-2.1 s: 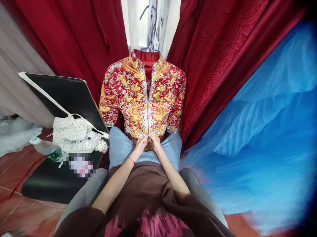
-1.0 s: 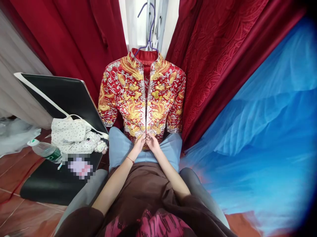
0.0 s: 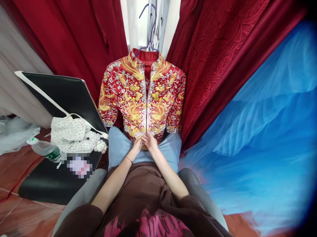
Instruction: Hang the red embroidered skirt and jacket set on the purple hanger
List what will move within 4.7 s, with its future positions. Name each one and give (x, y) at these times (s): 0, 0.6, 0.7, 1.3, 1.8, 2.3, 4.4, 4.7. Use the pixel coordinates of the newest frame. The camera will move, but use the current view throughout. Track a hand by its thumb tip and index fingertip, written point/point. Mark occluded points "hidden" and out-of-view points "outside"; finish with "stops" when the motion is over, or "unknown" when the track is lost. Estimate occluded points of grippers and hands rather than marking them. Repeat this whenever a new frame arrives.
right hand: (146, 132)/(146, 134) (145, 133)/(146, 133) (144, 127)/(145, 127) (142, 133)/(143, 136) (143, 132)/(145, 135) (142, 128)/(145, 131) (143, 74)/(145, 78) (143, 81)/(146, 82)

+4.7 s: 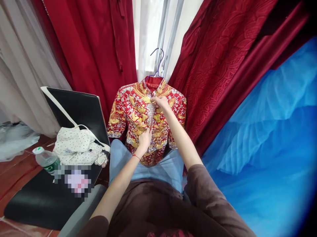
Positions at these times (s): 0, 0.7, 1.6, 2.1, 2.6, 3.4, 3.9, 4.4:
left hand: (151, 131)/(149, 131) (149, 128)/(147, 129) (140, 79)/(136, 84) (140, 84)/(135, 88) (141, 86)/(135, 88) (126, 90)/(123, 91) (127, 90)/(121, 95) (150, 85)/(141, 84)
right hand: (150, 100)/(152, 102) (151, 97)/(154, 97) (172, 87)/(172, 91) (161, 93)/(170, 86) (154, 94)/(169, 84) (176, 90)/(174, 94) (174, 92)/(176, 95) (158, 93)/(162, 86)

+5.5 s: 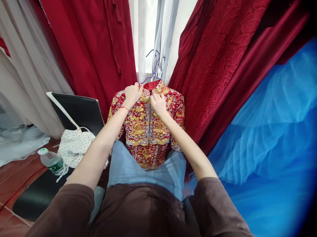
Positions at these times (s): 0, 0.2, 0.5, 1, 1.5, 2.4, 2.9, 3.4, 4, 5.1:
left hand: (143, 84)/(138, 88) (143, 84)/(137, 88) (143, 84)/(138, 87) (143, 84)/(138, 88) (142, 85)/(138, 87) (144, 87)/(138, 87) (143, 90)/(138, 87) (147, 141)/(146, 144) (149, 143)/(145, 148) (138, 138)/(134, 136)
right hand: (152, 97)/(150, 99) (151, 99)/(149, 100) (151, 97)/(150, 98) (153, 98)/(151, 97) (151, 110)/(149, 108) (145, 142)/(145, 137) unknown

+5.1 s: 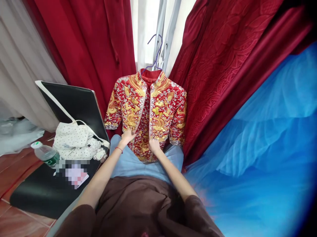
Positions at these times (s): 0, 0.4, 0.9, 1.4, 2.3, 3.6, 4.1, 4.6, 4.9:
red and gold embroidered jacket: (149, 107) (149, 109) (159, 110) (165, 112) (176, 130) (144, 150) (134, 156) (131, 145) (128, 144)
red embroidered skirt: (142, 146) (142, 146) (142, 146) (142, 146) (140, 120) (146, 106) stops
left hand: (137, 131)/(132, 130) (147, 100)/(131, 86) (115, 79)/(114, 76) (125, 73)/(124, 80) (125, 74)/(119, 79) (132, 144)/(135, 141) (111, 134)/(115, 129) (115, 116)/(119, 115) (109, 116)/(112, 115)
right hand: (150, 141)/(151, 141) (157, 86)/(159, 78) (157, 77)/(163, 85) (160, 79)/(165, 85) (182, 113)/(190, 115) (147, 132)/(145, 138) (157, 131)/(155, 127) (149, 143)/(145, 141) (146, 137)/(143, 140)

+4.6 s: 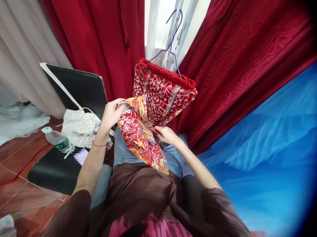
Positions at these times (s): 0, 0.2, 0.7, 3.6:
red and gold embroidered jacket: (140, 135) (137, 134) (129, 123) (90, 89)
left hand: (126, 105)/(130, 104) (120, 105)/(123, 104) (99, 96)/(100, 94) (65, 104)/(68, 100)
right hand: (157, 135)/(153, 132) (155, 129)/(152, 131) (153, 105)/(153, 110) (101, 105)/(88, 85)

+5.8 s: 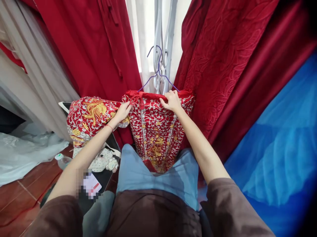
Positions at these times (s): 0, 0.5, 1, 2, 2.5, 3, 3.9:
left hand: (133, 104)/(134, 107) (135, 124)/(135, 127) unknown
right hand: (160, 99)/(162, 99) (140, 116)/(140, 114) (138, 110)/(136, 110) (136, 113)/(140, 114) (137, 114)/(140, 115) (135, 111)/(139, 114) (135, 109)/(140, 112)

